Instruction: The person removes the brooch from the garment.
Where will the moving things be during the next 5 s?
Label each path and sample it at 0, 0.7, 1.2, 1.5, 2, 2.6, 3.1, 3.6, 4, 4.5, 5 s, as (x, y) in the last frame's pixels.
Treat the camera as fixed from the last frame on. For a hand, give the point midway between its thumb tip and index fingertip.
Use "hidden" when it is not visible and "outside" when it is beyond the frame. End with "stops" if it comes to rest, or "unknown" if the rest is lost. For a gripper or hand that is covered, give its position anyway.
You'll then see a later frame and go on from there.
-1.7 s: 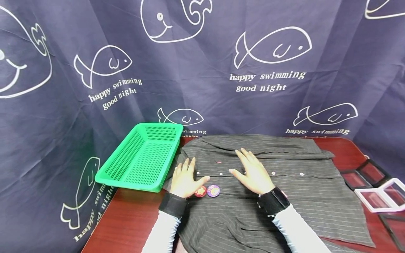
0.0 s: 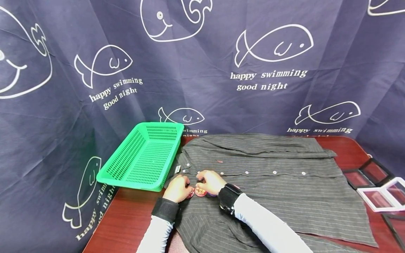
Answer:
left hand: (192, 189) (192, 189) (190, 190) (189, 189) (189, 188) (191, 183) (190, 183) (188, 192) (190, 194) (192, 197) (193, 200)
right hand: (201, 183) (201, 191) (201, 191) (199, 190) (197, 191) (197, 190) (196, 191) (195, 194) (195, 196) (196, 197) (195, 202)

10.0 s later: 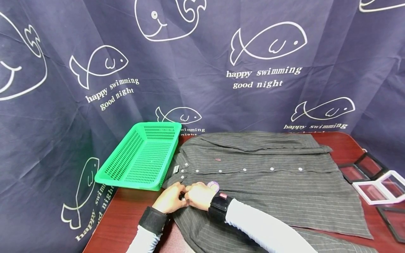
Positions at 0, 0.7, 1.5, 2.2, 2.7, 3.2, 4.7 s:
left hand: (190, 201) (190, 201) (192, 199) (191, 196) (188, 193) (186, 196) (187, 192)
right hand: (192, 203) (193, 202) (195, 202) (194, 201) (195, 198) (195, 196) (197, 192)

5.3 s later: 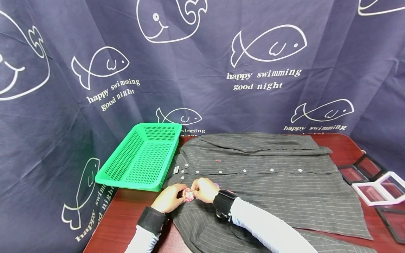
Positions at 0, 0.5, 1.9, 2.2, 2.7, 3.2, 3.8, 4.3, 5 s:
round red pin-back brooch: (188, 195) (188, 196) (225, 164) (236, 161) (245, 161) (247, 160) (247, 158) (245, 159) (239, 162)
left hand: (190, 195) (188, 197) (189, 197) (189, 197) (190, 197) (197, 186) (220, 171) (232, 167) (236, 165)
right hand: (198, 194) (198, 196) (234, 166) (245, 162) (254, 162) (256, 161) (257, 159) (254, 160) (249, 164)

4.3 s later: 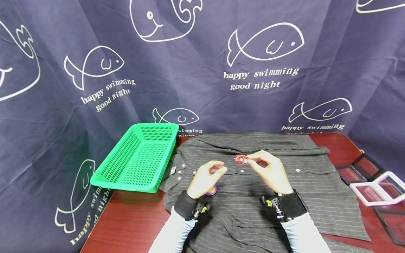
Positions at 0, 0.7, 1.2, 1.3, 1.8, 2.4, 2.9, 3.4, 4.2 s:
round red pin-back brooch: (242, 160) (236, 163) (233, 165) (232, 166) (231, 166) (230, 166) (232, 165) stops
right hand: (252, 161) (246, 165) (243, 168) (243, 169) (241, 170) (245, 164) (242, 161) (238, 164) (238, 165)

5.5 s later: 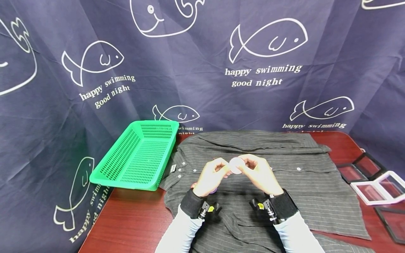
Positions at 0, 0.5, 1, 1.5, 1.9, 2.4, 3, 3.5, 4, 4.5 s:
round red pin-back brooch: (237, 165) (237, 164) (233, 162) (228, 159) (227, 159) (227, 159) (229, 160) (240, 156) (258, 151) (286, 151)
left hand: (235, 169) (235, 168) (231, 166) (226, 163) (226, 163) (227, 163) (228, 163) (223, 163) (211, 166) (203, 177)
right hand: (239, 163) (239, 162) (244, 159) (241, 162) (238, 163) (237, 165) (240, 164) (250, 159) (269, 156) (297, 157)

